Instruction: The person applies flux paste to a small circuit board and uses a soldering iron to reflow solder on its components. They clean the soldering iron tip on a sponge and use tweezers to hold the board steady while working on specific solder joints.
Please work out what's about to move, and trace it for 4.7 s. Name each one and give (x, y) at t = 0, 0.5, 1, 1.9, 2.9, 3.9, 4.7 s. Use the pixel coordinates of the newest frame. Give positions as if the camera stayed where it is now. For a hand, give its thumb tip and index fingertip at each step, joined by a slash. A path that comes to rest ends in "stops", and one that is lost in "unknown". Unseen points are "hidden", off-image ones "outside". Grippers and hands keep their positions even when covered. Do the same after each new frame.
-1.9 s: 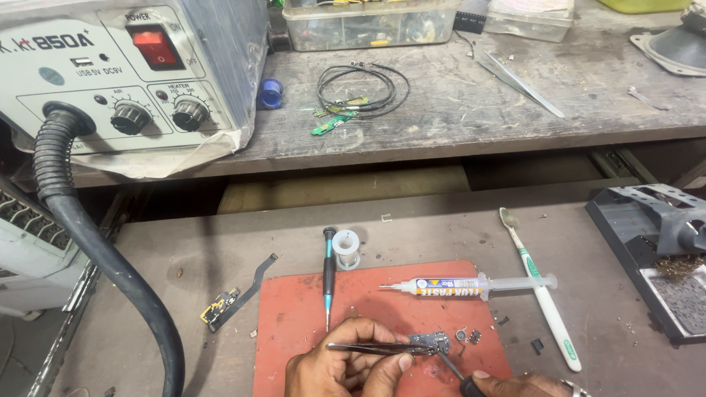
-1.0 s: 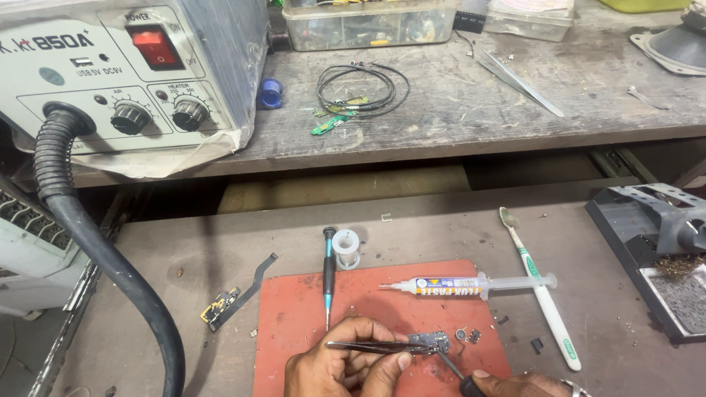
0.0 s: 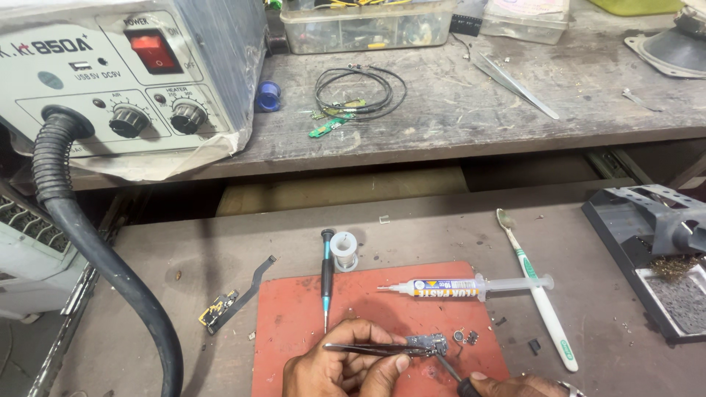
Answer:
dark metal tweezers: (372, 350) (371, 349) (368, 347) (374, 375) (241, 329) (385, 352) (377, 351)
soldering iron with dark blue handle: hidden hidden hidden (483, 389) (499, 380) (487, 384) (486, 386)
left hand: (397, 351)/(385, 332) (395, 350)/(383, 332) (394, 348)/(380, 329) (396, 378)/(387, 359) (268, 329)/(250, 308) (402, 355)/(395, 346) (395, 356)/(387, 337)

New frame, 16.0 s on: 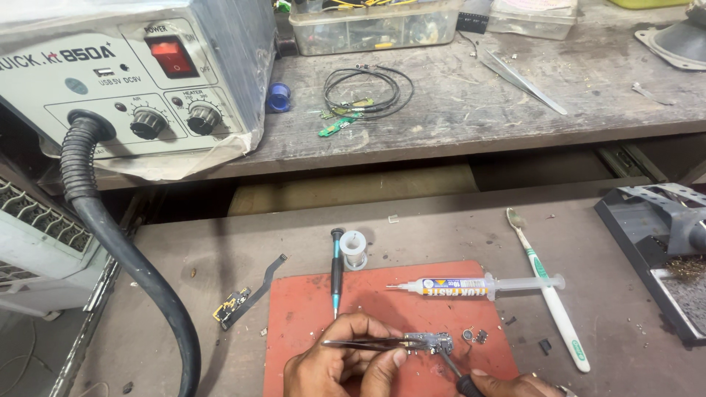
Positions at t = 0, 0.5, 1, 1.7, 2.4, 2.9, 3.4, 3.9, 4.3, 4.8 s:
dark metal tweezers: (370, 343) (374, 347) (378, 351) (384, 347) (378, 351) (375, 355) stops
soldering iron with dark blue handle: hidden hidden (489, 389) (487, 387) (486, 393) (488, 396) (508, 396) stops
left hand: (390, 348)/(382, 330) (396, 351)/(387, 337) (405, 352)/(395, 340) (409, 350)/(399, 341) (406, 354)/(400, 345) (403, 359)/(399, 350) stops

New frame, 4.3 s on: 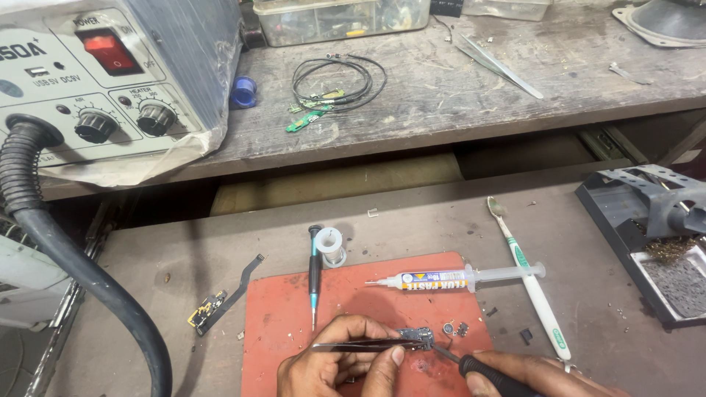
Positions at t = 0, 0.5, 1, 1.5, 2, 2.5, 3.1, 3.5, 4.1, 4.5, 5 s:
soldering iron with dark blue handle: (496, 378) (496, 380) (494, 381) (493, 381) (493, 380) (497, 380) (495, 381) (494, 381) (493, 382) (496, 384) (512, 389)

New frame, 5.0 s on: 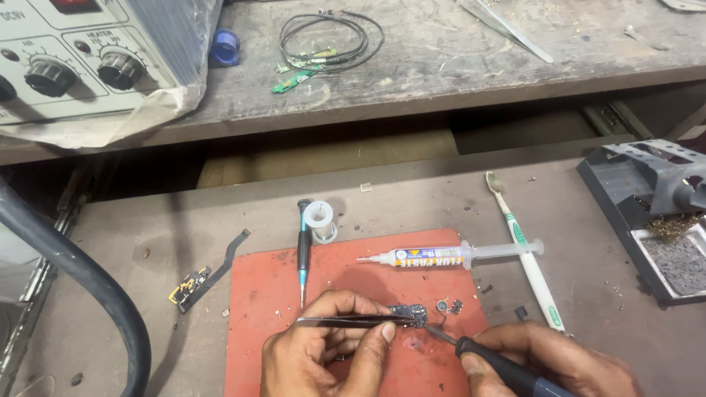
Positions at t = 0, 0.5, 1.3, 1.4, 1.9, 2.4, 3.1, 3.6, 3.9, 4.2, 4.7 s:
right hand: (474, 360)/(488, 347) (475, 361)/(489, 348) (478, 360)/(491, 348) (478, 362)/(490, 349) (477, 362)/(490, 350) (475, 362)/(490, 350) (474, 359)/(489, 348) (474, 349)/(493, 336) (474, 345)/(493, 330) (476, 350)/(494, 337) (471, 354)/(490, 342)

